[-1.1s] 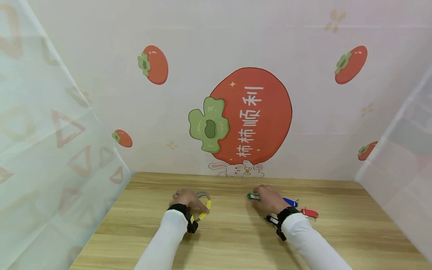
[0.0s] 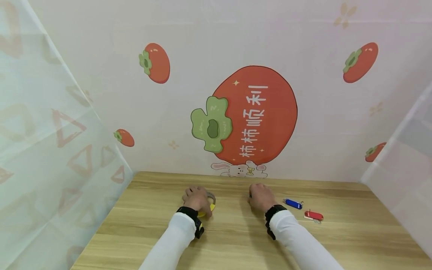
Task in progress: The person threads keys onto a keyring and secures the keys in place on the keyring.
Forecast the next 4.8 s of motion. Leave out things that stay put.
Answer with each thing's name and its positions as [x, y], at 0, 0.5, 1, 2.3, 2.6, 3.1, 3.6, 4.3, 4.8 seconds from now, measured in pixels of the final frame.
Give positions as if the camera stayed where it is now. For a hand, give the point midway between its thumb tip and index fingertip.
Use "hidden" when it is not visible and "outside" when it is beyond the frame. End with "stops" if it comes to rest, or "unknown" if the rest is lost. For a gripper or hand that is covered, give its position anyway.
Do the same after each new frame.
metal key organizer ring with yellow grip: [205, 204] [205, 199] [208, 192] [214, 187] [216, 186] [221, 185] [227, 184] stops
key with green tag: hidden [254, 197] [260, 197] [260, 194] [259, 193] [256, 194] [253, 196] [245, 197] [247, 196]
left hand: [202, 208] [199, 202] [202, 195] [205, 187] [207, 188] [212, 186] [218, 185] [221, 185] [222, 187]
right hand: [247, 200] [252, 197] [258, 190] [260, 182] [259, 182] [256, 184] [250, 186] [242, 187] [243, 186]

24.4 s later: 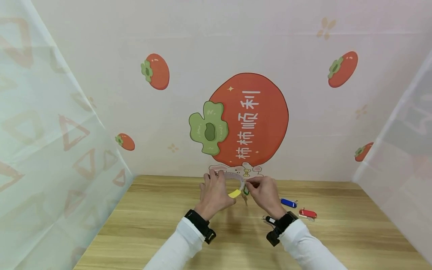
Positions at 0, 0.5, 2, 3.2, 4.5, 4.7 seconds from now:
metal key organizer ring with yellow grip: [232, 185] [233, 186] [233, 185] [230, 187] [232, 192] [234, 194]
key with green tag: [246, 192] [248, 192] [248, 188] [244, 191] [246, 206] [248, 210]

